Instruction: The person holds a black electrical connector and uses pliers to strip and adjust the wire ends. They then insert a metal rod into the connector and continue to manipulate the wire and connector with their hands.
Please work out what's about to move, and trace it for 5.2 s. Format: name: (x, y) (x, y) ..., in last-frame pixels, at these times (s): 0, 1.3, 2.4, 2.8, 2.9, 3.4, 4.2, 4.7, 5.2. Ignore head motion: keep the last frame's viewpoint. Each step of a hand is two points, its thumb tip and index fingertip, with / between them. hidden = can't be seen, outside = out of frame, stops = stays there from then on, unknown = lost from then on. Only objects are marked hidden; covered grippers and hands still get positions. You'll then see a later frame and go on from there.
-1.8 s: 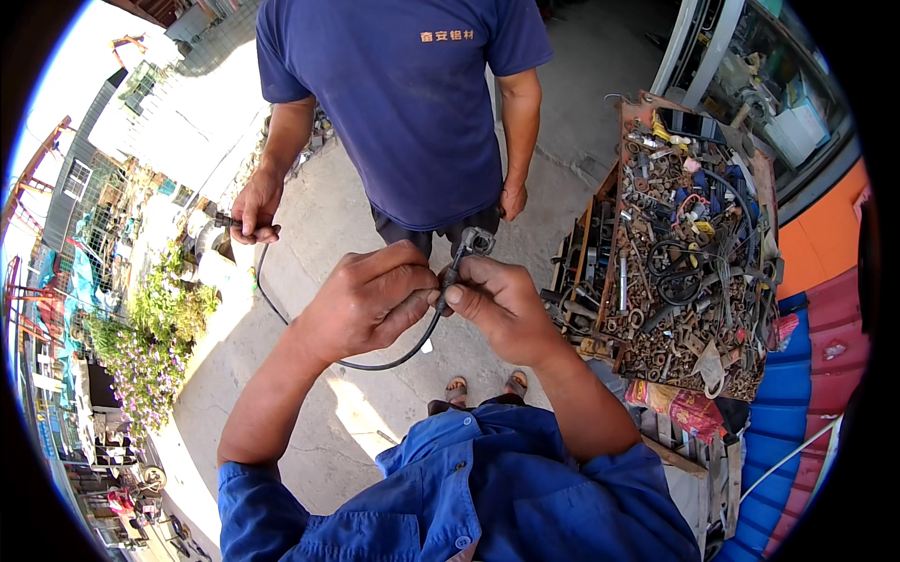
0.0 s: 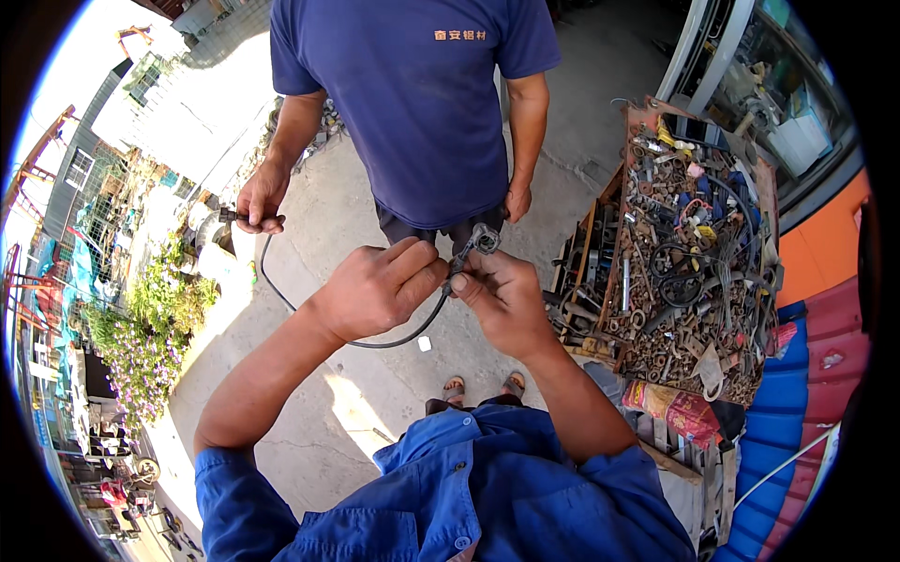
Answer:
black electrical connector with cable: (460, 261) (456, 258) (456, 254) (457, 253) (457, 252) (450, 254) (458, 243) (458, 253) (459, 265)
left hand: (423, 285)/(434, 267) (438, 270)/(430, 278) (428, 258)/(426, 268) (422, 277)/(434, 262) (421, 276)/(432, 260) (432, 272)/(428, 266) (447, 289)/(436, 288) (440, 289)/(432, 295) (438, 297)/(423, 304)
right hand: (453, 279)/(453, 277) (448, 274)/(451, 275) (451, 268)/(450, 266) (448, 272)/(448, 270) (448, 272)/(447, 268) (444, 271)/(446, 270) (459, 247)/(448, 256) (468, 238)/(454, 252) (475, 248)/(454, 252)

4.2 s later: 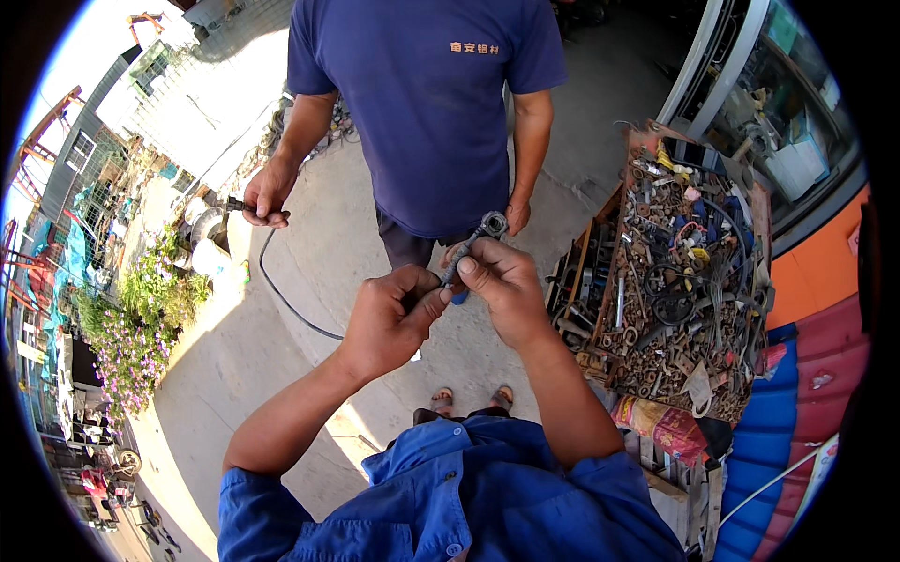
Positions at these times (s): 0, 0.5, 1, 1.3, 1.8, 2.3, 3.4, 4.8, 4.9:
black electrical connector with cable: (460, 254) (459, 264) (461, 276) (460, 275) (448, 271) (444, 280) (490, 317) (472, 285) (472, 284)
left hand: (446, 298)/(436, 298) (441, 298)/(432, 304) (438, 305)/(424, 312) (443, 305)/(431, 306) (440, 292)/(441, 294) (435, 291)/(443, 295) (475, 338)/(473, 321) (453, 286)/(465, 302) (453, 282)/(465, 300)
right hand: (461, 258)/(449, 267) (471, 250)/(456, 263) (478, 260)/(457, 262) (475, 265)/(458, 267) (460, 261)/(452, 261) (454, 271)/(446, 269) (513, 317)/(495, 299) (492, 268)/(477, 271) (490, 269)/(476, 270)

